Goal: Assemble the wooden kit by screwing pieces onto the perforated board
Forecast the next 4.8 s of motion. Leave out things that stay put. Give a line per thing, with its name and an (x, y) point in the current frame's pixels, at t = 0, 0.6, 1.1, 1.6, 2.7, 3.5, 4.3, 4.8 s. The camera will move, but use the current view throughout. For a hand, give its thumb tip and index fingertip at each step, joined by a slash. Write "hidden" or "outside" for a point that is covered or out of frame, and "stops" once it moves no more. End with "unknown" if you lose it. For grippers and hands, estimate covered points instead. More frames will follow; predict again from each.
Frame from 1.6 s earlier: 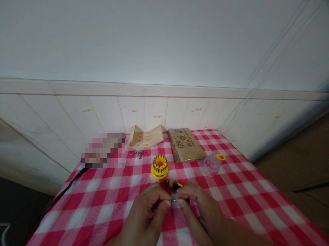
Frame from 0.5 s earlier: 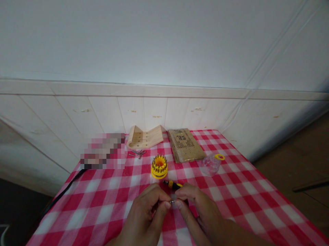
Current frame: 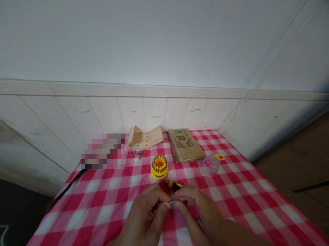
metal screwdriver bit: (173, 202) (173, 202) (174, 202) (174, 203) (173, 164) hidden hidden hidden
left hand: (169, 199)/(171, 210) (169, 199)/(170, 211) (169, 198)/(170, 210) (170, 198)/(170, 210) (169, 203)/(169, 214) (168, 204)/(171, 214) (169, 206)/(171, 216) (166, 194)/(167, 205)
right hand: (181, 204)/(174, 197) (181, 202)/(176, 200) (182, 204)/(175, 199) (182, 204)/(176, 198) (174, 159)/(173, 161) (165, 162)/(158, 164) (166, 168)/(165, 172) (172, 179)/(177, 187)

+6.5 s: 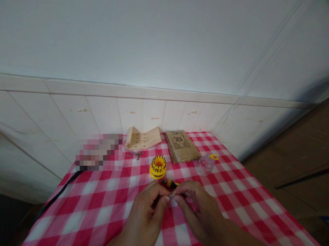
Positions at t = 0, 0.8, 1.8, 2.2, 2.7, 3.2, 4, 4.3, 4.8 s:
metal screwdriver bit: (173, 195) (173, 196) (174, 197) (174, 199) (175, 200) (174, 198) (174, 197) (174, 198) (178, 188)
right hand: (181, 194)/(177, 194) (180, 192)/(178, 191) (181, 193)/(179, 193) (181, 194)/(180, 194) (180, 194)/(179, 195) (179, 194)/(179, 196) (180, 197)/(178, 198) (180, 197)/(178, 198) (181, 186)/(181, 185)

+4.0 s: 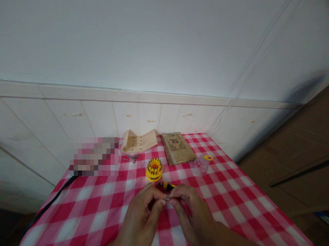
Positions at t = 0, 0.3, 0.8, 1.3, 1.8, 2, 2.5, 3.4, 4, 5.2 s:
metal screwdriver bit: (169, 198) (169, 199) (172, 190) (179, 177) (161, 167) (159, 171) (158, 172) hidden hidden hidden
metal screwdriver bit: hidden hidden hidden hidden hidden hidden hidden hidden (156, 155) (166, 181)
right hand: (175, 198)/(172, 199) (175, 199)/(173, 199) (175, 187)/(175, 186) (181, 171)/(182, 173) (165, 166)/(161, 167) (164, 169)/(161, 171) (163, 170)/(160, 172) (166, 155)/(163, 156) (158, 153)/(156, 160) (177, 185)/(163, 180)

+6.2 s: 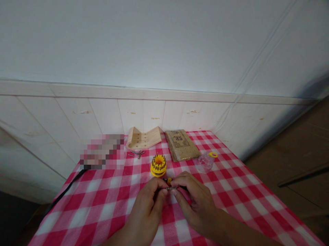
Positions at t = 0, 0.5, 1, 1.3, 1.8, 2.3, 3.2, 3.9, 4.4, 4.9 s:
left hand: (167, 187)/(170, 193) (167, 187)/(170, 195) (167, 188)/(169, 196) (166, 188)/(169, 196) (167, 188)/(168, 196) (167, 189)/(166, 198) (168, 190)/(166, 199) (169, 189)/(167, 198) stops
right hand: (176, 189)/(171, 188) (176, 190)/(172, 191) (177, 191)/(171, 189) (177, 190)/(171, 188) (176, 193)/(169, 190) (175, 190)/(172, 189) (176, 193)/(170, 192) (175, 186)/(174, 185) (180, 194)/(177, 192) (180, 197)/(176, 194)

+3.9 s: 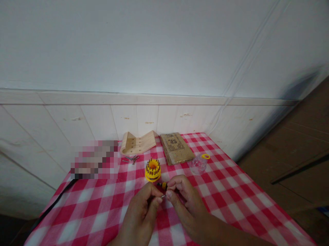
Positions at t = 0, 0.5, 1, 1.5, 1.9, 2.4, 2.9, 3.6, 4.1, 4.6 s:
small metal screw: (162, 197) (163, 197) (163, 197) (163, 198) (163, 198) (160, 193) (159, 190) hidden hidden hidden
metal screwdriver bit: (166, 192) (167, 195) (167, 197) (166, 198) (165, 197) (168, 181) (172, 169) (166, 172) (165, 175) (165, 175)
left hand: (163, 193)/(161, 203) (163, 195)/(165, 200) (162, 196)/(163, 202) (161, 196)/(161, 202) (161, 195)/(161, 202) (159, 190)/(159, 196) (158, 186)/(159, 195) (157, 186)/(158, 193) (158, 185)/(158, 193) (156, 183)/(157, 193)
right hand: (169, 190)/(167, 189) (173, 198)/(169, 196) (174, 201)/(168, 198) (171, 201)/(167, 201) (171, 199)/(167, 201) (176, 185)/(164, 176) (174, 168)/(174, 172) (170, 170)/(166, 175) (165, 158)/(160, 160) (162, 155)/(154, 158)

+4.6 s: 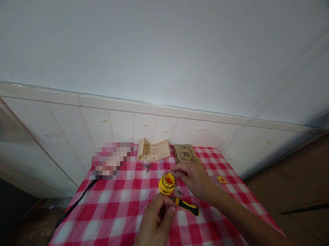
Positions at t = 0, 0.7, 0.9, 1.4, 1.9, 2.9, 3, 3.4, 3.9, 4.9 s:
metal screwdriver bit: (170, 172) (186, 171) (182, 181) (177, 206) (177, 207) (189, 167) (184, 167) (170, 171) (168, 172) hidden
right hand: (179, 171)/(171, 173) (190, 165)/(187, 167) (189, 181)/(183, 183) (184, 205)/(177, 210) (183, 209)/(178, 210) (191, 166)/(188, 169) (186, 164)/(184, 167) (171, 169)/(169, 170) (171, 170)/(168, 172) (178, 174)/(171, 178)

